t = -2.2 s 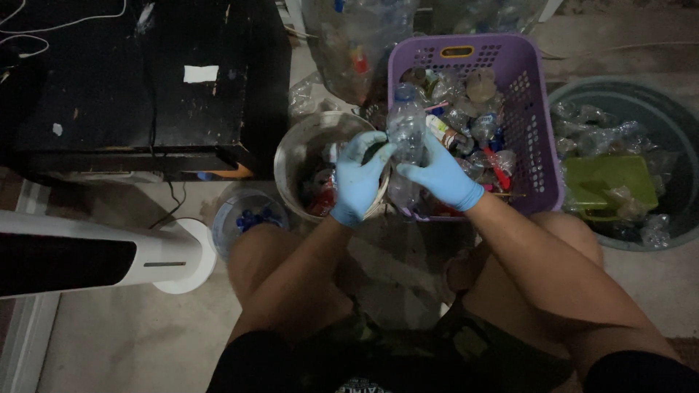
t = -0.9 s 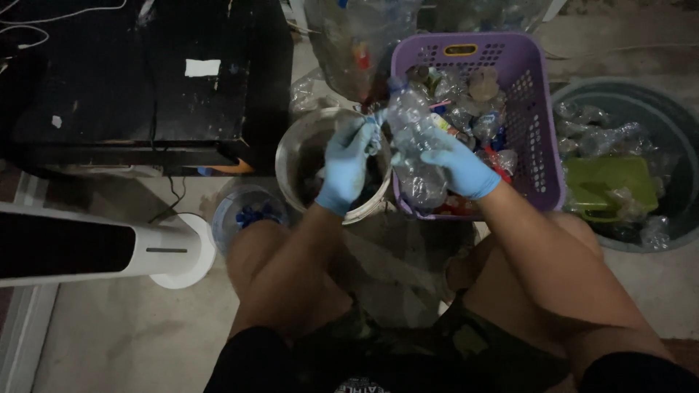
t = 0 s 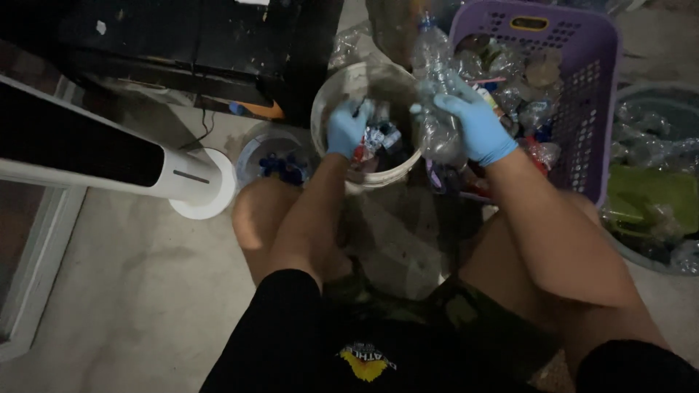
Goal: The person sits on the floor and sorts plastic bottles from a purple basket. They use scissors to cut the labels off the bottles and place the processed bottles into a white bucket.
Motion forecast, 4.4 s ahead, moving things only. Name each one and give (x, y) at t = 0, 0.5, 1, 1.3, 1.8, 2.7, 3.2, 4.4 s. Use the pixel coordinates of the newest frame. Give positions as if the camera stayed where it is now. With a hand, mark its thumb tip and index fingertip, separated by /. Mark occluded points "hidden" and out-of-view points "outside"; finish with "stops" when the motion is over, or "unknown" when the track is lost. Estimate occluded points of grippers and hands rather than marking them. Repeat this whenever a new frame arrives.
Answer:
clear plastic bottle with blue neck: (437, 93) (420, 127) (416, 114) (404, 107) (418, 127) (408, 126) (547, 65) hidden
left hand: (367, 106)/(361, 104) (419, 67)/(445, 51) (445, 73)/(427, 75) (420, 69)/(404, 72) (435, 63)/(434, 62) (413, 100)/(405, 101) (448, 98)/(443, 86) (451, 142)/(433, 106)
right hand: (440, 99)/(443, 73) (449, 119)/(405, 123) (405, 137)/(402, 137) (404, 127)/(415, 117) (415, 119)/(425, 138) (412, 143)/(418, 143) (539, 111)/(548, 100) outside

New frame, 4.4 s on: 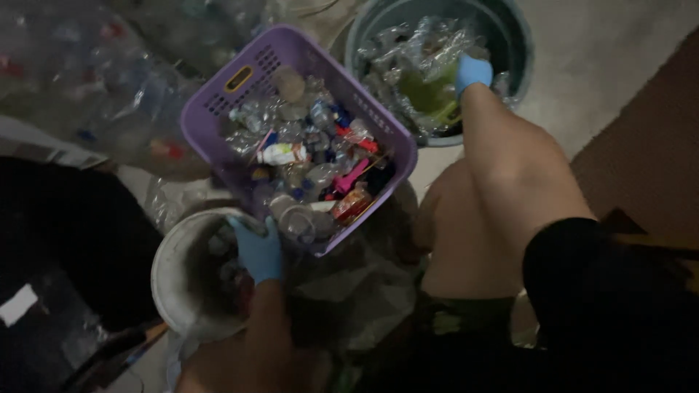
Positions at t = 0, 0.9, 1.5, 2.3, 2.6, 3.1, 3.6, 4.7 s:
clear bottle with blue and yellow label: (321, 112) (321, 112) (311, 105) (247, 204) (225, 225) (230, 233) (233, 229) (161, 243)
dark-handled scissors: hidden hidden hidden hidden (283, 275) (283, 275) (283, 275) (270, 240)
left hand: (270, 220)/(227, 214) (270, 225)/(223, 222) (272, 221)/(225, 220) (281, 237)/(199, 209) (266, 242)/(223, 219) (271, 241)/(247, 224) (276, 240)/(244, 217) (174, 244)/(160, 239)
right hand: (463, 51)/(467, 57) (329, 141)/(337, 139) (326, 119)/(336, 122) (264, 194)/(270, 178) (210, 214)/(215, 196) (172, 210)/(186, 198) (172, 213)/(182, 202) (294, 227)/(291, 218)

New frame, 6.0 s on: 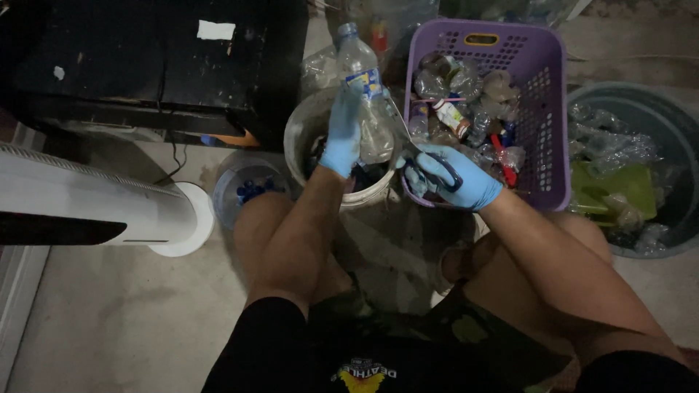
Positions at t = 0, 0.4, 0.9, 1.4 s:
clear bottle with blue and yellow label: (364, 93) (367, 96) (360, 93) (350, 88)
left hand: (357, 86)/(361, 79) (368, 91)/(369, 84) (355, 90)/(361, 87) (340, 79)/(346, 74)
right hand: (421, 152)/(407, 160) (409, 158)/(406, 164) (411, 162)/(413, 164) (423, 173)/(430, 170)

